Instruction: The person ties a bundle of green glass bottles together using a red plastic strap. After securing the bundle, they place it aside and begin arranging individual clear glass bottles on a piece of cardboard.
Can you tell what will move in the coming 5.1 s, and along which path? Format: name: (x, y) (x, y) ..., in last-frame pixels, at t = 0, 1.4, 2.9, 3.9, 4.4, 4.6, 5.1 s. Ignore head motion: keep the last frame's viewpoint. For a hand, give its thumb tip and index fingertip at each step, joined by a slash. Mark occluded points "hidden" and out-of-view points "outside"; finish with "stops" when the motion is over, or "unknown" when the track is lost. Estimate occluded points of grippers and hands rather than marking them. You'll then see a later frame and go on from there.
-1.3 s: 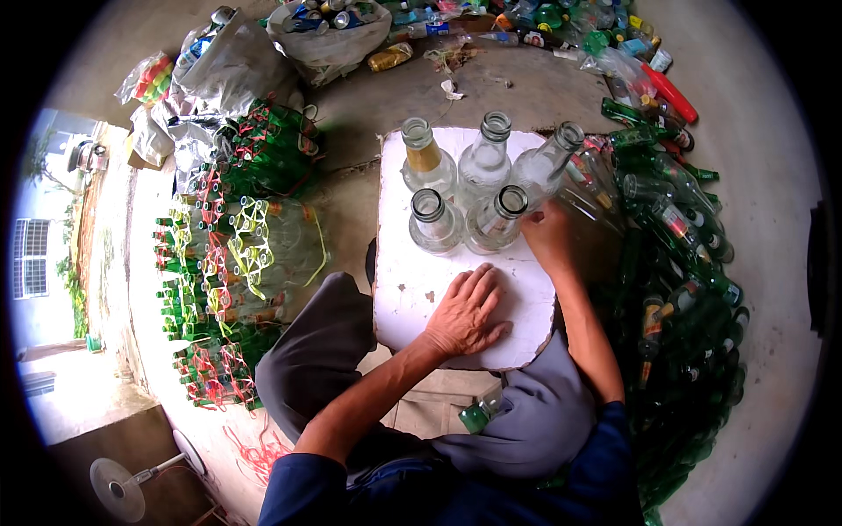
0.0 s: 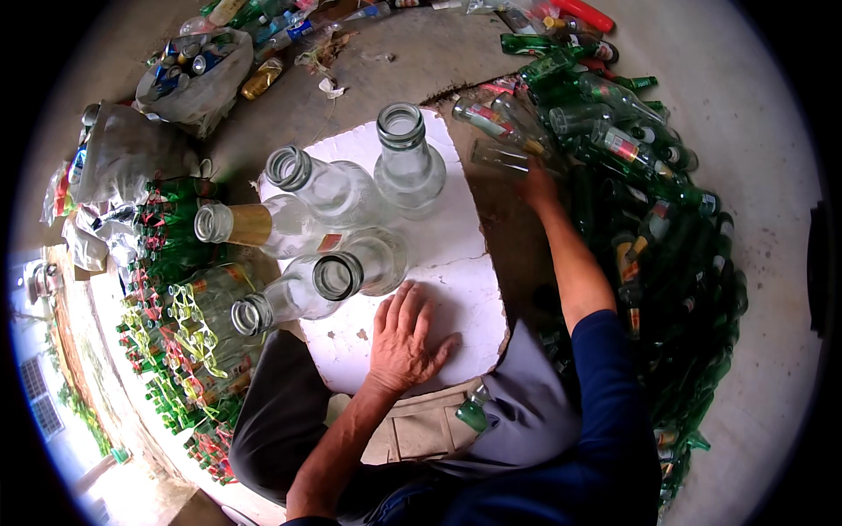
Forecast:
clear glass bottle: (504, 156) (509, 220) (386, 337) (445, 242) (428, 246) stops
right hand: (513, 179)/(530, 155) (520, 237)/(531, 235) (480, 230)/(508, 235) (448, 258)/(453, 244) (439, 260)/(443, 240) (439, 262)/(447, 241) (515, 209)/(517, 198)

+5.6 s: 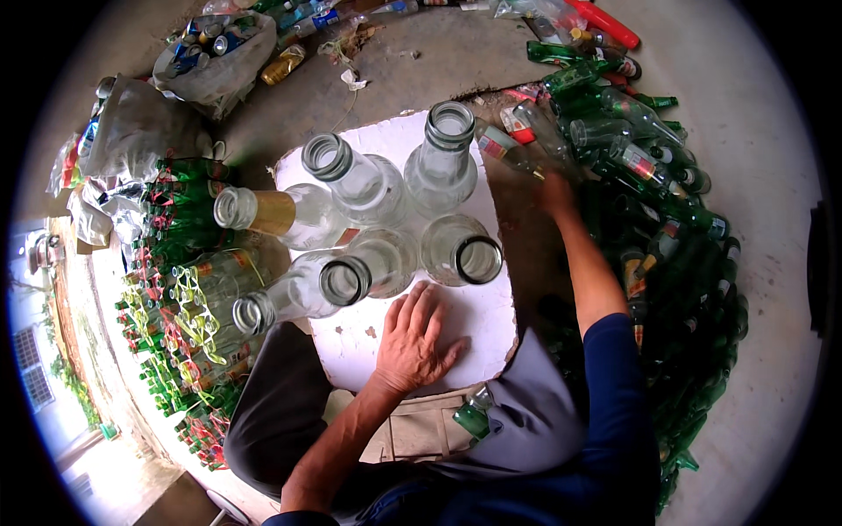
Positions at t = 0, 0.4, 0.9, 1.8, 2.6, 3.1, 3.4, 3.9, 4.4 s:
clear glass bottle with gold neck foil: (507, 150) (507, 146) (525, 236) (553, 351) outside (286, 455) (302, 432) (341, 369) (343, 361)
left hand: (462, 342)/(443, 301) (464, 345)/(445, 303) (464, 338)/(444, 299) (467, 340)/(448, 293) (458, 361)/(460, 330) stops
right hand: (535, 188)/(541, 173) (530, 185)/(539, 182) (531, 245)/(535, 248) (601, 280)/(610, 291) (449, 391)/(482, 393) (335, 333)/(383, 324) (372, 347)/(386, 306) (403, 327)/(399, 276) (405, 310)/(393, 265)

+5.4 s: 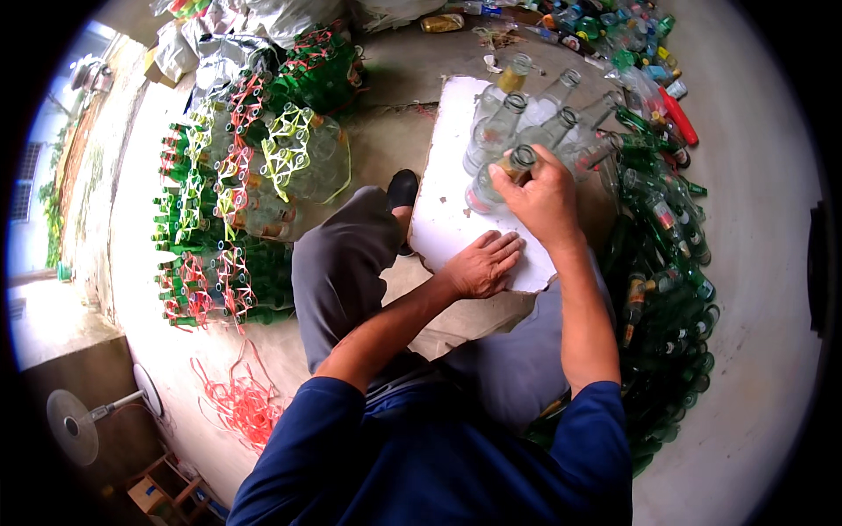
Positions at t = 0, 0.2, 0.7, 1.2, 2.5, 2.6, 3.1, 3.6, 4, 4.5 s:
clear glass bottle with gold neck foil: (496, 183) (493, 188) (491, 205) (490, 200) (485, 177) (484, 177) (492, 174) stops
right hand: (497, 170)/(511, 164) (503, 184)/(509, 173) (527, 220)/(511, 195) (505, 194)/(518, 180) (493, 177)/(499, 166) (489, 174)/(495, 159) (492, 207)/(508, 184) (471, 232)/(479, 230) (443, 231)/(447, 229) (462, 245)/(471, 242)

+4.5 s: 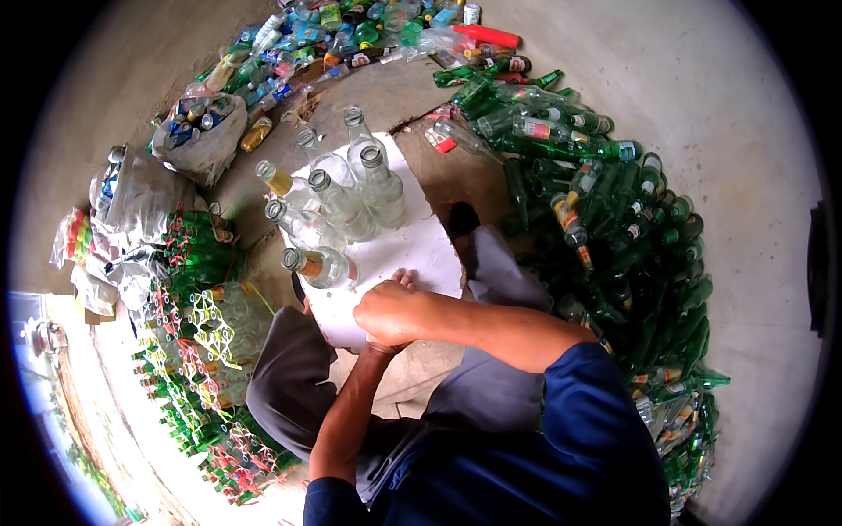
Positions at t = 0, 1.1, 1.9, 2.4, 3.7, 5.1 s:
clear glass bottle: (468, 138) (468, 138) (463, 139) (458, 141) (465, 180) (354, 265)
right hand: (365, 319)/(372, 311) (471, 194)/(476, 192) (488, 177)/(499, 164) (473, 183)/(478, 187) (493, 165)/(507, 176) (348, 230)/(388, 220)

